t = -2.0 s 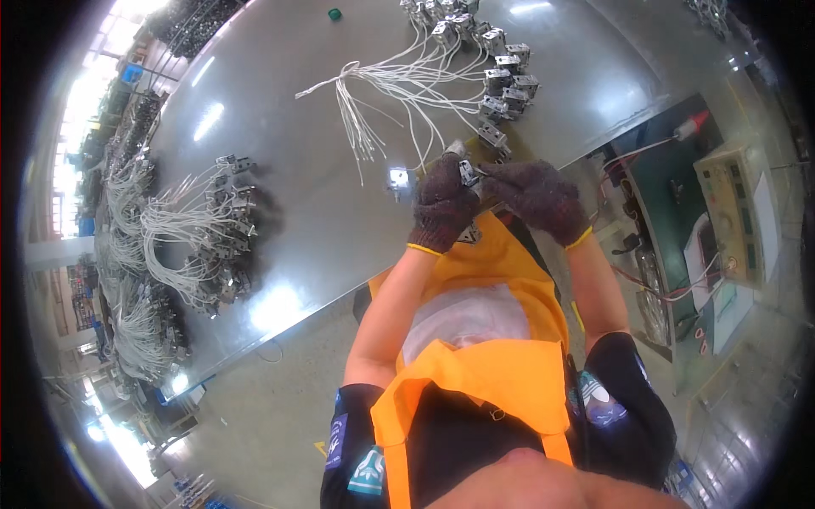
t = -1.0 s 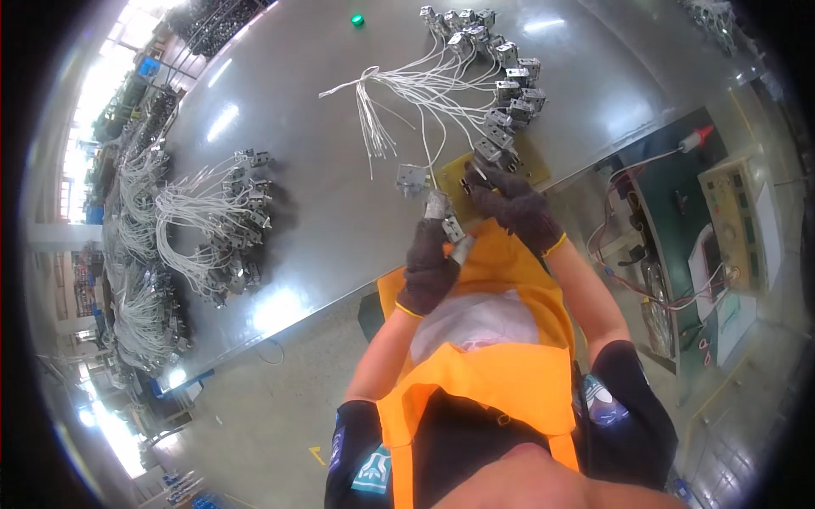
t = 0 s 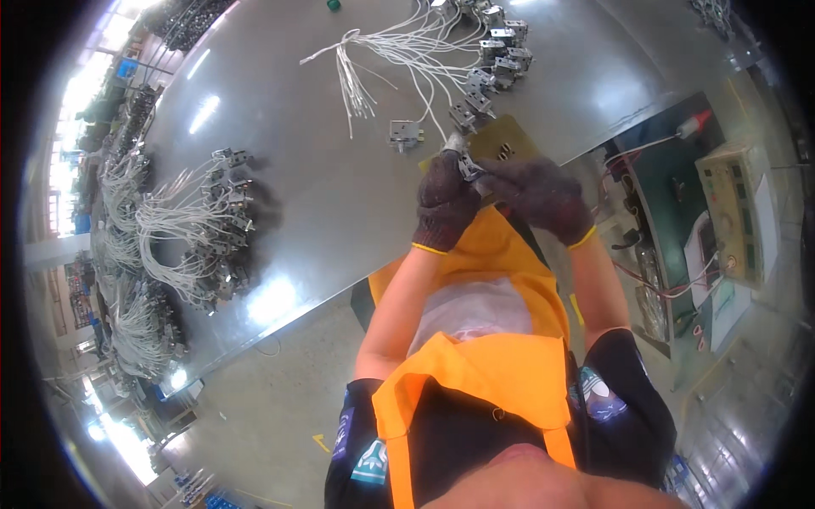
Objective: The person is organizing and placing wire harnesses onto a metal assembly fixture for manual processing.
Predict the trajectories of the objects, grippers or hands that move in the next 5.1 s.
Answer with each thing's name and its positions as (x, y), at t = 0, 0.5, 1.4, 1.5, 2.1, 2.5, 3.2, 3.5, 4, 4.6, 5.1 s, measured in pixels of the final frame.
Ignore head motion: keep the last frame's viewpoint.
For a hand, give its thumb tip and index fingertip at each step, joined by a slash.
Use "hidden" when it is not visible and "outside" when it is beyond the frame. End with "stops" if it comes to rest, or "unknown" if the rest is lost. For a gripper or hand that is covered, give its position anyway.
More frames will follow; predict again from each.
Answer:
tied bundle of white wires with metal switches: (430, 61) (428, 56) (428, 57) (431, 64) (433, 71) (441, 64) (451, 62) (409, 69) (382, 74) (377, 84) (368, 86)
small metal adjusting tool: hidden hidden hidden hidden hidden hidden hidden hidden (688, 189) (548, 29) hidden
left hand: (478, 174)/(456, 138) (473, 182)/(452, 139) (419, 140)/(405, 114) (435, 164)/(424, 141) (486, 175)/(468, 147) (493, 165)/(477, 147) (346, 69)/(296, 58) (341, 100)/(353, 96) (325, 110)/(321, 112) (325, 26)/outside (503, 83)/(468, 49)
right hand: (487, 180)/(476, 166) (492, 192)/(487, 177) (483, 147)/(472, 121) (496, 131)/(493, 104) (493, 193)/(483, 172) (494, 183)/(493, 173) (649, 158)/(658, 156) (674, 173)/(682, 162) (688, 201)/(686, 193) (557, 37)/(551, 31) (502, 76)/(488, 64)

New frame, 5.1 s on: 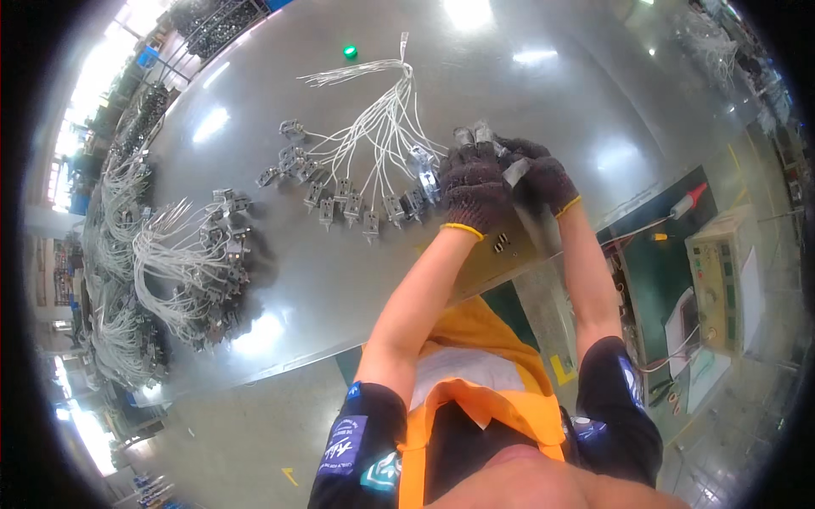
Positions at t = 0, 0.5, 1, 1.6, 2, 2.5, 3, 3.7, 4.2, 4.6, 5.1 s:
tied bundle of white wires with metal switches: (376, 146) (352, 155) (346, 167) (350, 179) (359, 185) (360, 182) (362, 177) (363, 175) (372, 174) stops
small metal adjusting tool: hidden hidden hidden (444, 363) (506, 293) (486, 292) (476, 281) (462, 264) (499, 263) (484, 271) (466, 280)
left hand: (509, 166)/(480, 127) (432, 240)/(427, 195) (429, 250)/(414, 215) (451, 271)/(427, 241) (453, 279)/(434, 239) (462, 268)/(442, 231) (461, 264)/(442, 233) (441, 279)/(426, 235) (450, 272)/(434, 236) (452, 262)/(437, 229) (463, 276)/(448, 236)
right hand: (509, 157)/(496, 142) (445, 219)/(446, 209) (448, 259)/(453, 254) (436, 347)/(421, 347) (519, 294)/(506, 284) (488, 303)/(484, 291) (469, 298)/(467, 278) (478, 274)/(468, 265) (503, 278)/(499, 262) (467, 296)/(463, 277) (475, 282)/(459, 285)

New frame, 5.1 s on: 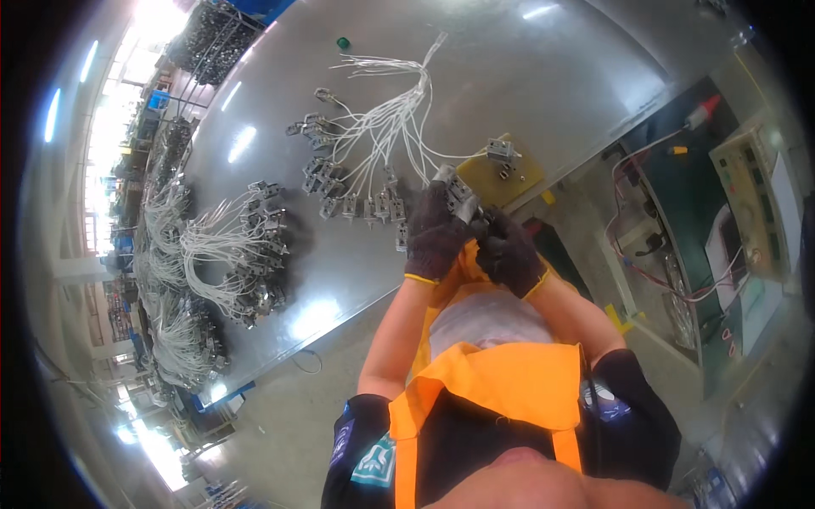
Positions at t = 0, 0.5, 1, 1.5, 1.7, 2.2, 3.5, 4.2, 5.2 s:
small metal adjusting tool: (483, 215) (500, 182) (494, 194) (488, 207) (485, 212) (479, 201) hidden hidden (486, 214)
left hand: (477, 211)/(455, 175) (464, 205)/(446, 172) (471, 196)/(456, 172) (476, 190)/(461, 172) (483, 192)/(464, 173) (466, 216)/(443, 180) (471, 209)/(458, 179) (487, 197)/(466, 165) (487, 196)/(472, 173)
right hand: (491, 215)/(476, 222) (515, 184)/(507, 175) (485, 215)/(481, 194) (482, 223)/(476, 210) (489, 228)/(479, 217) (493, 212)/(488, 196) (499, 223)/(486, 230) (525, 141)/(517, 129) (498, 223)/(490, 207)

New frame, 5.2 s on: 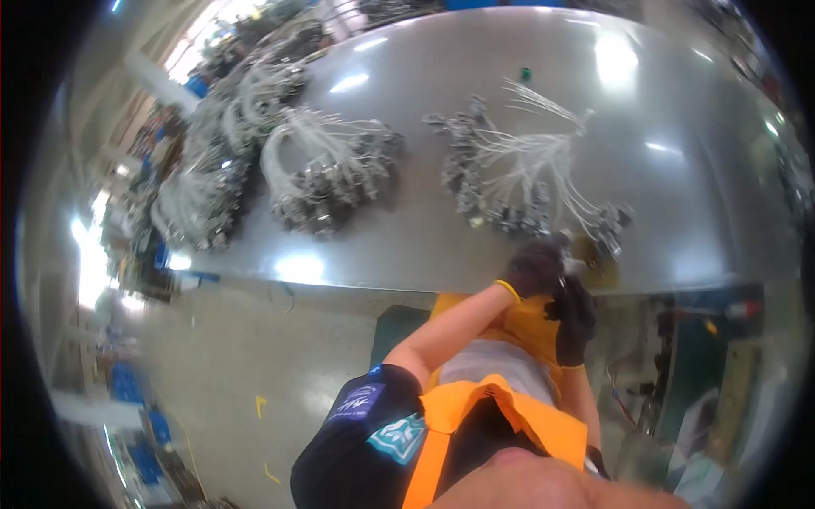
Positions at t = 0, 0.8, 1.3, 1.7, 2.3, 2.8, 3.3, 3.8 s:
small metal adjusting tool: (562, 282) (557, 281) hidden hidden hidden hidden (587, 290) hidden
left hand: (567, 269)/(565, 245) (574, 261)/(569, 232) (602, 223)/(597, 181) (564, 198)/(551, 188) (556, 231)/(548, 198) (567, 257)/(559, 222) (566, 262)/(559, 228) (570, 257)/(563, 230)
right hand: (566, 295)/(567, 279) (562, 291)/(549, 288) (568, 273)/(572, 254) (530, 248)/(529, 238) (600, 265)/(596, 254) (649, 255)/(644, 245) (588, 295)/(589, 284) (562, 284)/(561, 270)

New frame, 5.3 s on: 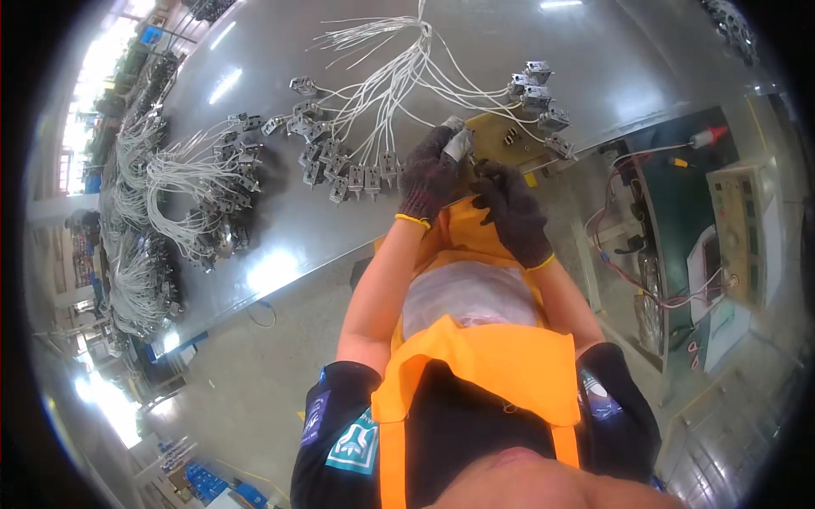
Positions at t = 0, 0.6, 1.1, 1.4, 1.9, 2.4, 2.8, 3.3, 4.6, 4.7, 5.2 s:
small metal adjusting tool: (472, 162) (473, 160) (481, 167) (466, 193) (435, 197) (470, 179) (496, 167) (483, 182) (482, 149) (482, 148) (476, 177)
left hand: (462, 143)/(457, 123) (464, 135)/(458, 122) (469, 138)/(456, 122) (459, 179)/(428, 119) (425, 196)/(419, 161) (430, 184)/(421, 145) (457, 163)/(437, 123) (466, 160)/(441, 121) (451, 168)/(436, 126) (452, 162)/(436, 121) (465, 163)/(449, 129)
right hand: (486, 184)/(484, 169) (480, 190)/(480, 166) (491, 180)/(476, 173) (482, 195)/(469, 194) (451, 195)/(441, 188) (489, 110)/(477, 97) (507, 169)/(497, 160) (485, 195)/(483, 174) (482, 184)/(475, 171) (494, 167)/(490, 154) (480, 190)/(477, 174)

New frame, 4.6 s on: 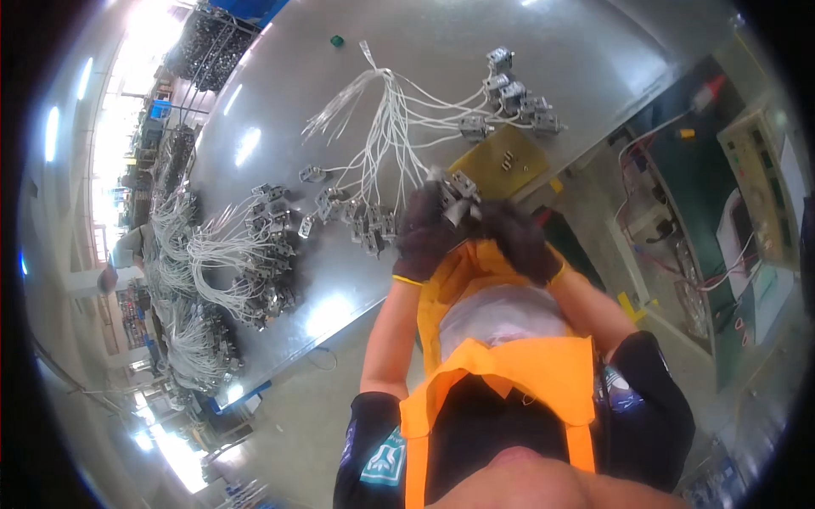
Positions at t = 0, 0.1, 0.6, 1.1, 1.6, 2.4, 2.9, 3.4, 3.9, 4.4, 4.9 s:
small metal adjusting tool: (484, 183) (484, 181) (484, 211) (481, 206) hidden hidden (500, 207) (499, 189) (497, 172) (496, 154) (496, 207)
left hand: (459, 208)/(437, 172) (459, 203)/(435, 167) (471, 200)/(450, 171) (483, 198)/(470, 172) (491, 189)/(462, 166) (473, 186)/(453, 167) (469, 200)/(449, 164) (478, 189)/(459, 159) (487, 185)/(469, 166) (458, 190)/(461, 151) (476, 185)/(463, 154)
right hand: (492, 216)/(483, 204) (499, 197)/(493, 186) (489, 223)/(485, 208) (492, 216)/(475, 210) (511, 203)/(505, 208) (504, 142)/(492, 127) (513, 209)/(502, 201) (490, 212)/(485, 201) (492, 203)/(481, 205) (504, 171)/(496, 156) (506, 212)/(500, 202)

